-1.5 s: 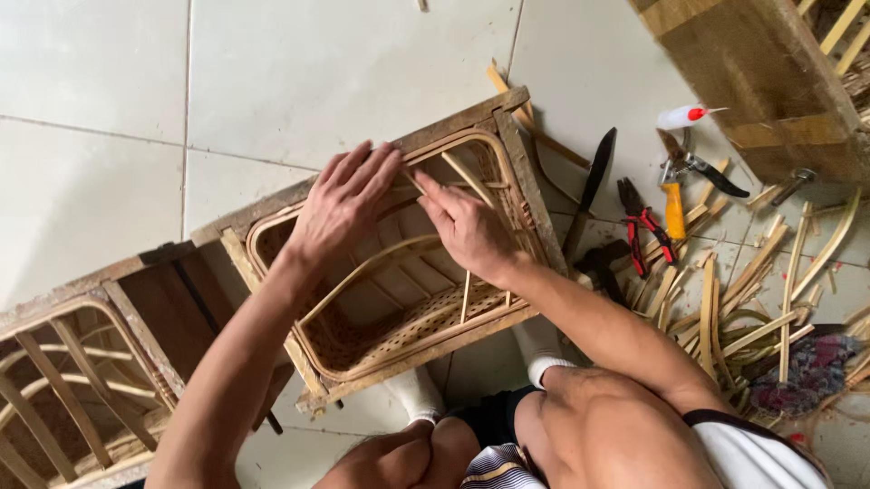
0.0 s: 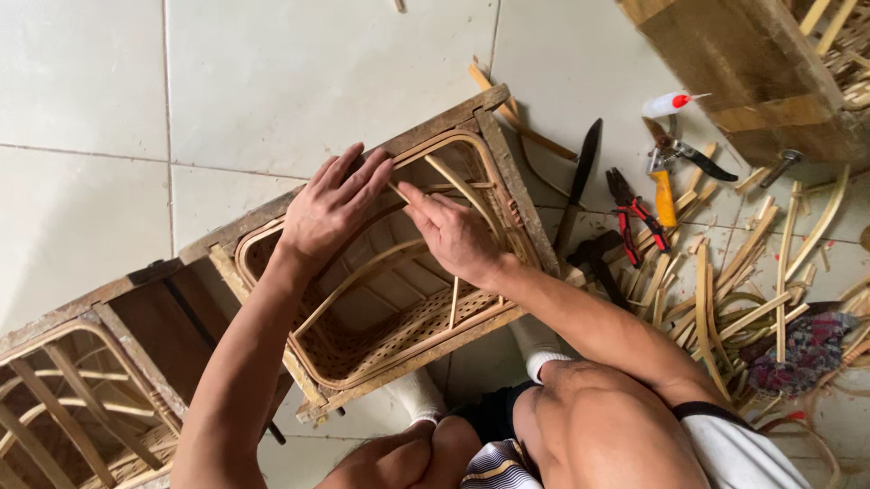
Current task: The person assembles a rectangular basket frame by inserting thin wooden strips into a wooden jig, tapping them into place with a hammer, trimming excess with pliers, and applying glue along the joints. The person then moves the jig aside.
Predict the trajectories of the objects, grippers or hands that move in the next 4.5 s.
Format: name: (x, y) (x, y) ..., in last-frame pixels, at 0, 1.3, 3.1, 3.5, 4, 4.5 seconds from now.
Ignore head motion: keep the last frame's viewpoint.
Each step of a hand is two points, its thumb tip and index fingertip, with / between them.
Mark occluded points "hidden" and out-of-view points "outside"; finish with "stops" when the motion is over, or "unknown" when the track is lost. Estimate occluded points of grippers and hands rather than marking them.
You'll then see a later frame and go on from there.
wooden jig with woven basket: (381, 261) (391, 234) (396, 239) (401, 236) (402, 227) (400, 226)
dark ball-peen hammer: (600, 264) (600, 264) (600, 264) (628, 283) (534, 312) (590, 308)
thin wooden strip: (455, 292) (459, 211) stops
thin wooden strip: (527, 132) (535, 210) (413, 238) stops
left hand: (369, 199)/(385, 161) (428, 357)/(416, 321) (407, 348)/(416, 321) (416, 364)/(437, 328) (418, 356)/(440, 316) (390, 369)/(411, 340)
right hand: (404, 215)/(396, 187) (541, 111)/(514, 102) (622, 217)/(624, 219) (612, 280)/(624, 266) (554, 322)/(536, 288) (596, 313)/(593, 280)

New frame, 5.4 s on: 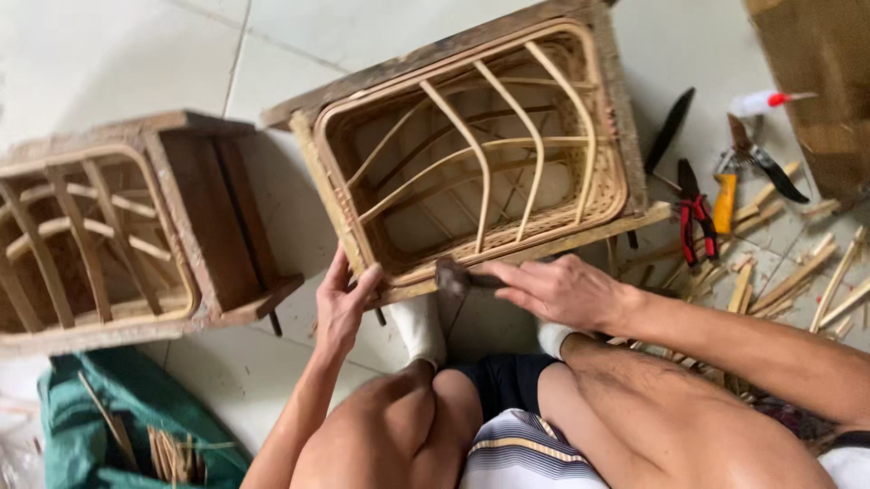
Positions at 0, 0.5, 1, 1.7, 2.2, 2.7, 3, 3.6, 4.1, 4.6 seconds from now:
wooden jig with woven basket: (469, 156) (478, 150) (474, 160) (469, 184) (456, 190) (459, 180) (454, 186) (446, 189) (444, 182) (448, 178)
dark ball-peen hammer: (476, 280) (374, 256) (341, 207) (518, 42) (584, 38) (565, 45) (533, 53) (625, 38) (640, 188) (593, 291)
left hand: (375, 270)/(350, 235) (341, 263)/(363, 247) (327, 258)/(357, 246) (371, 63)/(357, 115) (348, 79)/(338, 130) (415, 316)/(415, 271) (398, 316)/(429, 287) (403, 311)/(427, 287) (413, 318)/(427, 288) (412, 310)/(429, 284)
right hand: (504, 302)/(487, 263) (408, 280)/(389, 239) (369, 226)/(355, 182) (543, 86)/(537, 56) (596, 76)/(583, 69) (580, 86)/(569, 72) (551, 95)/(549, 49) (642, 77)/(637, 65) (663, 224)/(667, 186) (628, 319)/(628, 277)

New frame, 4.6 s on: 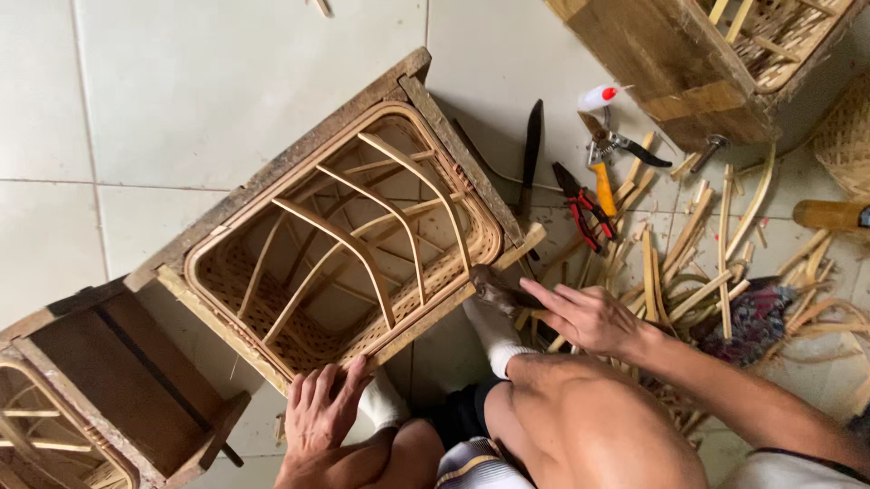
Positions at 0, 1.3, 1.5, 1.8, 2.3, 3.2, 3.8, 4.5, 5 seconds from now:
wooden jig with woven basket: (345, 244) (329, 234) (344, 234) (347, 231) (362, 225) (359, 233) (360, 250) (321, 212) (264, 170)
dark ball-peen hammer: (514, 296) (541, 128) (532, 116) (553, 149) (553, 149) (553, 149) (553, 149) (544, 137) (540, 130)
thin curved wooden strip: (500, 175) (500, 175) (490, 142) (476, 96) (332, 315) (344, 309) (347, 323) (224, 121) (224, 121)
left hand: (355, 379)/(359, 353) (279, 368)/(288, 337) (349, 361)/(322, 345) (333, 363)/(313, 339) (359, 374)/(337, 345) (230, 236)/(237, 193) (223, 261)/(229, 218) (223, 293)/(185, 250) (259, 276)/(210, 267)
right hand: (548, 314)/(532, 279) (541, 143)/(549, 112) (498, 145)/(494, 114) (489, 94)/(485, 104) (284, 230)/(253, 198) (277, 242)/(267, 215) (277, 270)/(265, 239) (527, 140)/(538, 116) (509, 124)/(518, 127)

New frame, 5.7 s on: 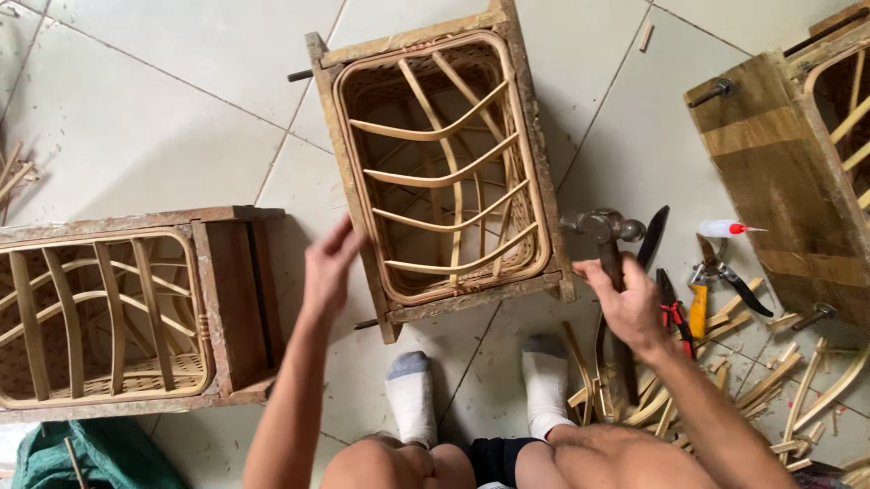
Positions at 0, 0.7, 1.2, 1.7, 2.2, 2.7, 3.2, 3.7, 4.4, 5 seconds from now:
wooden jig with woven basket: (442, 170) (452, 178) (450, 174) (449, 177) (430, 175) (422, 178) (423, 175) (424, 170) (432, 180) (383, 222)
dark ball-peen hammer: (613, 269) (333, 86) (344, 132) (410, 333) (438, 344) (512, 335) (526, 332) (585, 280) (601, 267) (590, 310)
red-handled pliers: (672, 312) (672, 312) (672, 312) (672, 312) (672, 312) (672, 312) (672, 312) (672, 312) (672, 312) (677, 333)
left hand: (362, 234)/(355, 212) (398, 296)/(381, 269) (397, 301)/(383, 277) (406, 338)/(382, 292) (398, 351)/(384, 300) (424, 329)/(418, 296) (427, 328)/(421, 298) (430, 330)/(418, 301) (421, 333)/(413, 305) (320, 292)/(309, 271)
right hand: (594, 265)/(591, 267) (348, 108)/(362, 112) (357, 151)/(351, 136) (429, 357)/(416, 312) (461, 366)/(456, 325) (522, 360)/(522, 315) (531, 359)/(532, 317) (587, 298)/(591, 268) (594, 279)/(604, 256) (652, 347)/(697, 320)

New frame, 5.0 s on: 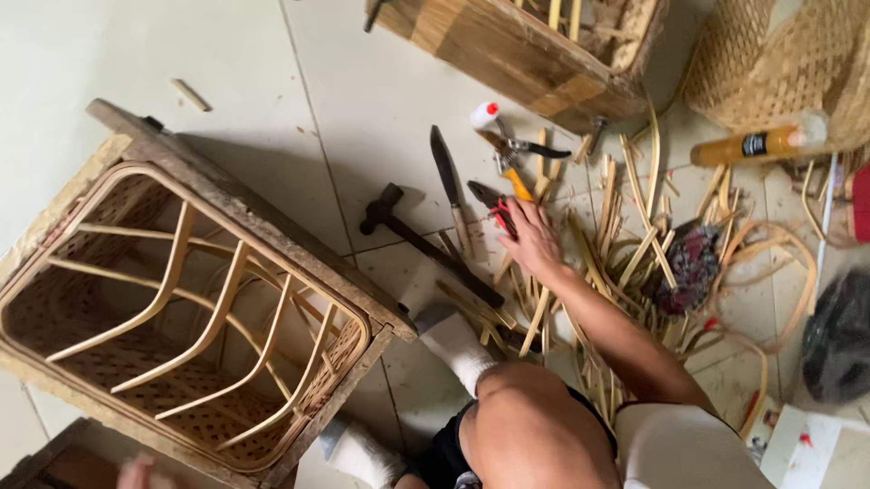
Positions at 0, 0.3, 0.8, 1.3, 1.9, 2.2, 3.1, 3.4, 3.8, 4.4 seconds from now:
wooden jig with woven basket: (188, 312) (188, 310) (231, 277) (246, 270) (248, 269) (247, 268) (234, 256) (233, 258) (228, 254) (224, 259)
red-handled pliers: (496, 208) (499, 209) (311, 215) (51, 272) (33, 281) (60, 247) (118, 317) (126, 313) (216, 348) (347, 359)
left hand: (173, 429)/(146, 420) (71, 361)/(44, 345) (31, 327)/(20, 303) (37, 315)/(17, 294) (33, 314)/(15, 294) (36, 312)/(13, 293) (141, 370)/(126, 349) (144, 369)/(128, 347) (226, 428)/(200, 402) (290, 434)/(259, 429)
right hand: (491, 232)/(502, 187) (499, 228)/(506, 187) (330, 237)/(324, 240) (113, 268)/(137, 253) (97, 262)/(122, 256) (109, 260)/(139, 247) (175, 305)/(197, 292) (179, 300)/(193, 293) (267, 343)/(280, 334) (377, 367)/(376, 352)

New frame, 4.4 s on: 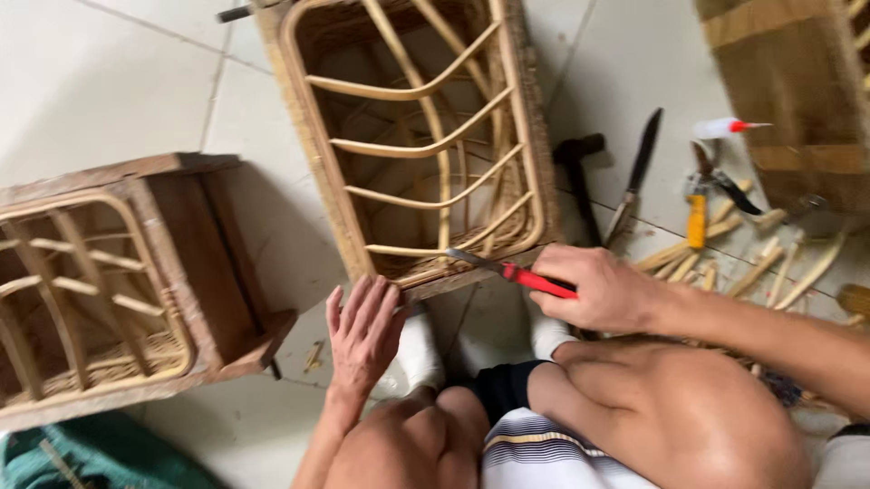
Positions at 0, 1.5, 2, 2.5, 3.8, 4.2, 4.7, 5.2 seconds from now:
wooden jig with woven basket: (415, 129) (403, 136) (400, 131) (402, 131) (420, 142) (420, 128) (402, 133) (387, 140)
dark ball-peen hammer: (582, 190) (582, 190) (633, 229) (598, 224) outside (293, 61) (636, 201) (600, 232)
red-handled pliers: (519, 276) (612, 120) stops
left hand: (399, 306)/(390, 284) (409, 299)/(402, 263) (412, 298)/(407, 269) (416, 300)/(408, 270) (363, 250)/(338, 223) (341, 237)/(338, 216) (413, 308)/(406, 279) (393, 314)/(409, 290)
right hand: (539, 300)/(541, 287) (564, 213)/(580, 181) (611, 262)/(608, 249) (591, 257)/(586, 236) outside/(417, 20) (335, 90)/(329, 72) (617, 231)/(629, 205) (580, 248)/(590, 229)

